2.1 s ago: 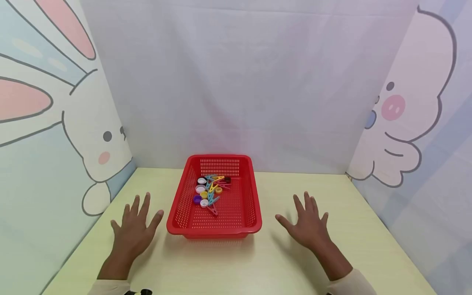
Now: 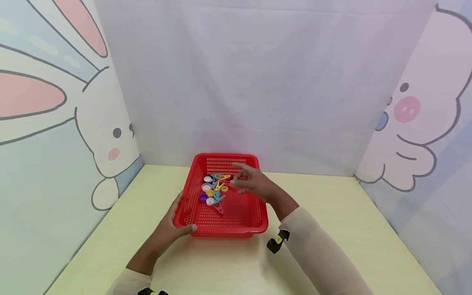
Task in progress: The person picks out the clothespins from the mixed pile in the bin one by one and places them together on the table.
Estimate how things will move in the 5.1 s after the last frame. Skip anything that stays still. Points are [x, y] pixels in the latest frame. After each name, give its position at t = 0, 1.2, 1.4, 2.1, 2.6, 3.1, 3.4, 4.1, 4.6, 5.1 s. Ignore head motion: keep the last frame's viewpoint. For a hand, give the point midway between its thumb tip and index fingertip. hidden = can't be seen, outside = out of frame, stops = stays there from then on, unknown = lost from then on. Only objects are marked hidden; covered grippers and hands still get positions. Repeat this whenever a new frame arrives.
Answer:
right hand: [230, 174] [218, 200] [218, 202] [221, 212] [219, 211] [220, 214] [221, 214] [218, 209] [212, 190] [218, 199]

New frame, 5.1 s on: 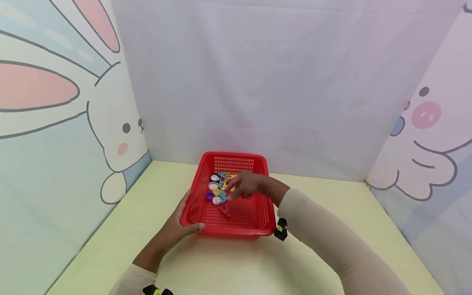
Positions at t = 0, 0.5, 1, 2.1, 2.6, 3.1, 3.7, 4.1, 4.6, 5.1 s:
red clothespin: [225, 210] [225, 210] [225, 210] [225, 210] [224, 211] [224, 211] [222, 198] [225, 189] [240, 183] [263, 179]
right hand: [225, 199] [223, 210] [224, 211] [225, 214] [224, 217] [223, 216] [220, 203] [224, 194] [239, 189] [263, 184]

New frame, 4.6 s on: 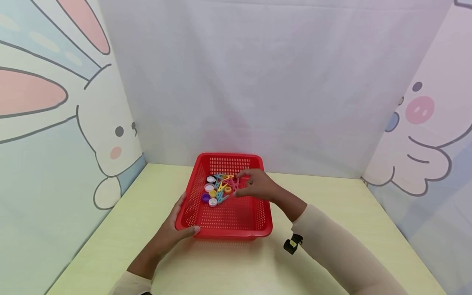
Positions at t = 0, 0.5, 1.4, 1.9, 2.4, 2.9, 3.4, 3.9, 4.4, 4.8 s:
red clothespin: [235, 184] [258, 179] [279, 187] [278, 193] [276, 198] [277, 201] stops
right hand: [234, 190] [258, 184] [280, 191] [278, 197] [278, 204] [278, 206] [278, 207] [278, 207] [279, 203] [280, 197]

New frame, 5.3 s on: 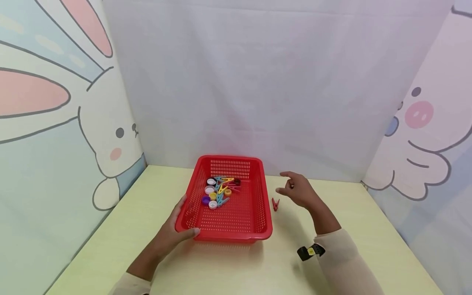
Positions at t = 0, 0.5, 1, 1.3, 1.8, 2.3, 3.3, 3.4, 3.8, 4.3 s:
right hand: [279, 184] [260, 171] [242, 171] [236, 176] [235, 184] [234, 186] [236, 193] stops

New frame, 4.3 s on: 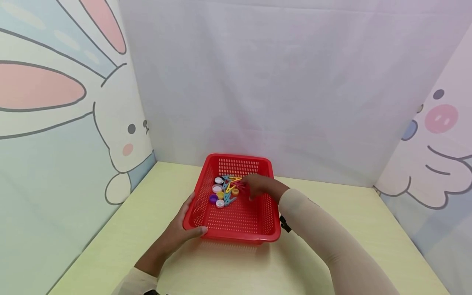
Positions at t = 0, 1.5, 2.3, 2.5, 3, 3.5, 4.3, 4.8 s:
right hand: [244, 196] [241, 186] [242, 194] [242, 195] [242, 195] [242, 196] [239, 192] [237, 188]

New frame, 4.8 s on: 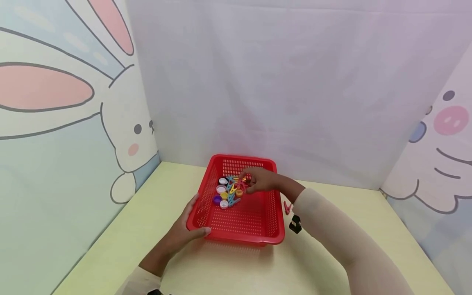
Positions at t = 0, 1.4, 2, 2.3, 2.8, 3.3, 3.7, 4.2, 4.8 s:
red clothespin: [242, 185] [279, 196] [300, 197] [304, 201] [304, 205] [303, 207] stops
right hand: [242, 189] [281, 200] [304, 204] [307, 208] [308, 216] [308, 218] [307, 217] [307, 222] [309, 222]

